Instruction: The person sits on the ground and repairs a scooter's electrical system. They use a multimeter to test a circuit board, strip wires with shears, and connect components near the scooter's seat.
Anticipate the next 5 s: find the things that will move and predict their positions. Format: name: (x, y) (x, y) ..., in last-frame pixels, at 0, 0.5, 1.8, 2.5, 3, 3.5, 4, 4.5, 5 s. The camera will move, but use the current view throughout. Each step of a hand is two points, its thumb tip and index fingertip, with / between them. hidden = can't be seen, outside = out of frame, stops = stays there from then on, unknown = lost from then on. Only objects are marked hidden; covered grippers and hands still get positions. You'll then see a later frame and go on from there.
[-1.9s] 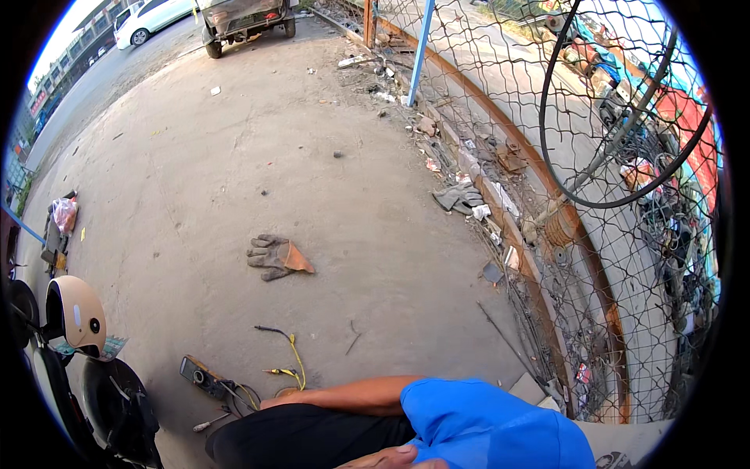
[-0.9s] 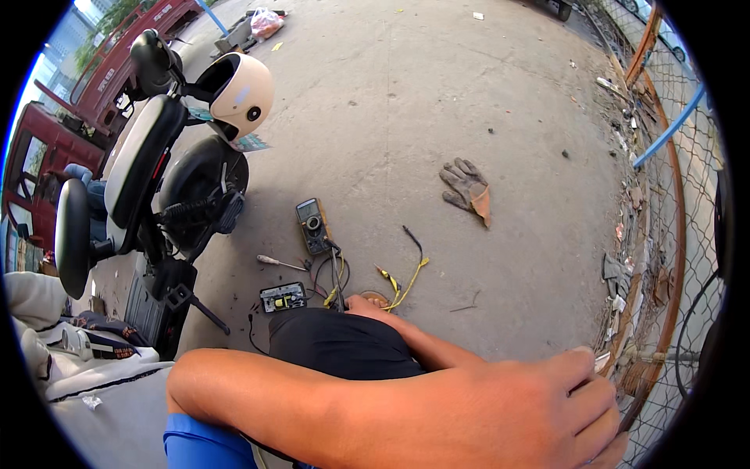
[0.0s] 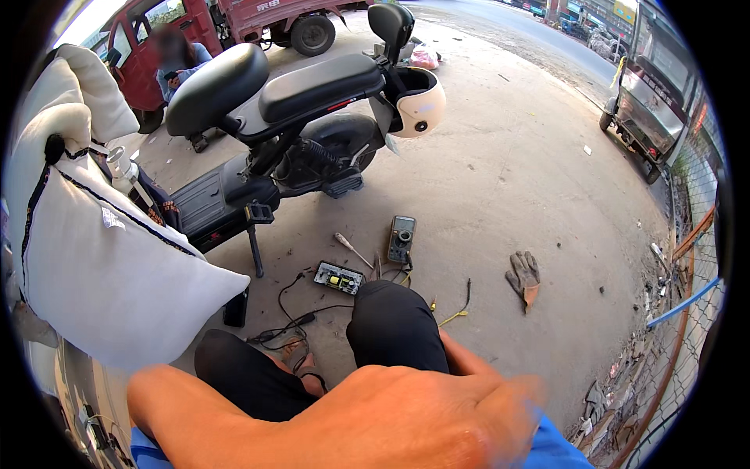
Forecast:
large black-handled shears: (379, 270) hidden (303, 176) (299, 204) (302, 207) (303, 208) (306, 211) (323, 209) (319, 213)
black wired socket connector: hidden hidden (260, 181) (270, 171) (269, 172) (265, 175) (260, 171) (257, 166) (261, 162)
left hand: (493, 451)/(485, 431) (495, 261)/(473, 281) (267, 181)/(259, 183) (272, 168)/(275, 176) (268, 163)/(270, 167) (268, 172)/(271, 175) (268, 169)/(268, 170) stops
right hand: (387, 324)/(391, 327) (396, 293)/(398, 294) (298, 190)/(312, 182) (294, 217)/(303, 217) (294, 220)/(307, 224) (296, 218)/(311, 228) (300, 222)/(317, 232) (318, 218)/(330, 230) (317, 222)/(325, 233)

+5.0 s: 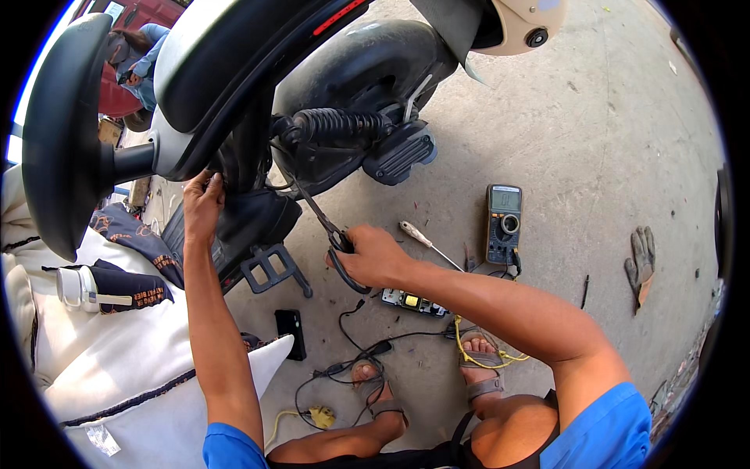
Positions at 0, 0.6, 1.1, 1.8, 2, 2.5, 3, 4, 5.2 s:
large black-handled shears: (332, 231) (328, 234) (327, 234) (305, 232) (299, 231) (283, 231) (274, 226) (268, 223) (264, 219)
black wired socket connector: (211, 175) (209, 185) (211, 192) (233, 200) (229, 200) (231, 207) (236, 208) (232, 207) (224, 202)
left hand: (219, 172)/(225, 177) (209, 178)/(213, 174) (219, 180)/(221, 179) (225, 198)/(230, 186) (225, 199)/(229, 188) (240, 205)/(234, 190) (250, 207)/(238, 193) (246, 204)/(235, 191) (228, 194)/(229, 187)
right hand: (333, 254)/(352, 261) (325, 262)/(354, 266) (322, 263)/(351, 266) (297, 255)/(322, 262) (294, 254)/(319, 263) (277, 250)/(301, 266) (269, 239)/(288, 261) (264, 236)/(281, 258) (258, 226)/(279, 252)

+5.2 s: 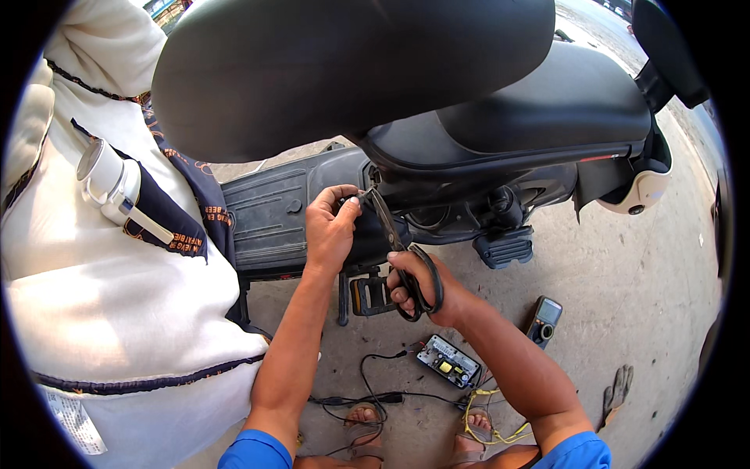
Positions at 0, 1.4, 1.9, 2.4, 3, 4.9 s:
right hand: (394, 252)/(393, 283) (391, 260)/(411, 279) (385, 252)/(410, 269) (387, 247)/(411, 263) (405, 269)/(425, 285) (391, 248)/(404, 275)

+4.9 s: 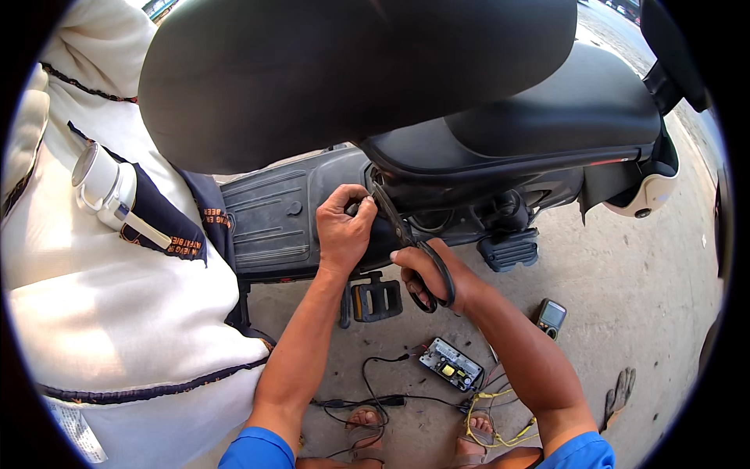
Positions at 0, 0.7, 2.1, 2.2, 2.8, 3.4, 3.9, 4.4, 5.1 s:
large black-handled shears: (409, 239) (404, 234) (409, 245) (410, 244) (411, 249) (419, 238) (430, 235) stops
right hand: (395, 252)/(408, 280) (385, 244)/(396, 271) (395, 258)/(409, 285) (396, 258)/(414, 284) (398, 260)/(427, 275) (413, 251)/(447, 256) (425, 249)/(450, 252) (431, 247)/(448, 245) (430, 247)/(453, 251)

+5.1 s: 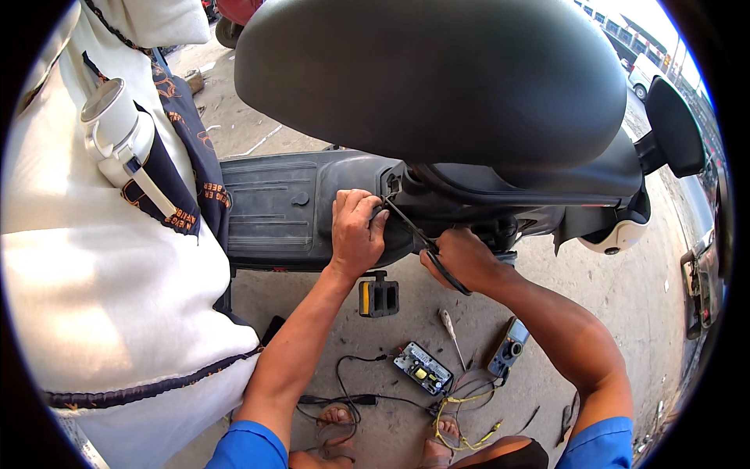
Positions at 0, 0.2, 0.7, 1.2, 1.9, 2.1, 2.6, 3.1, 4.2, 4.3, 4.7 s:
large black-handled shears: (428, 244) (426, 245) (439, 266) (431, 265) (420, 263) (420, 260) (420, 251) (418, 248) (410, 240) stops
black wired socket connector: (376, 211) (372, 211) (368, 213) (373, 198) (372, 202) (373, 200) (369, 200) (370, 199) (367, 197) (369, 196) (363, 198)
left hand: (382, 213)/(379, 204) (379, 211)/(376, 204) (378, 209)/(377, 205) (377, 195)/(375, 201) stops
right hand: (427, 256)/(445, 262) (432, 259)/(446, 262) (438, 280)/(456, 287) (425, 279)/(443, 290) (414, 280)/(428, 298) (411, 277)/(422, 300) (413, 266)/(416, 290) (409, 259)/(412, 285) (398, 234)/(403, 256) (400, 235)/(404, 257) (400, 240)/(402, 265)

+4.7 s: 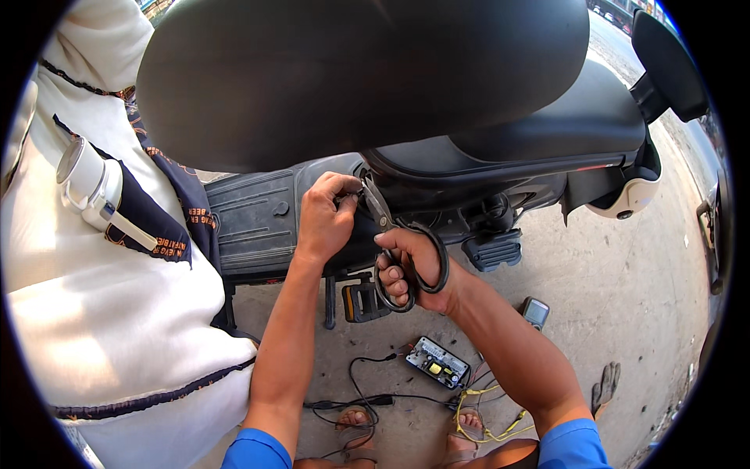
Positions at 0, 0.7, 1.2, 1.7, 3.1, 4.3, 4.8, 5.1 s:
large black-handled shears: (395, 237) (398, 246) (394, 241) (391, 240) (394, 239) (393, 234) (392, 236) (417, 263)
right hand: (380, 238)/(386, 263) (386, 262)/(399, 287) (377, 254)/(390, 278) (375, 253)/(391, 279) (388, 260)/(402, 277) (391, 259)/(400, 266) (392, 262)/(407, 268) (421, 291)/(444, 296)

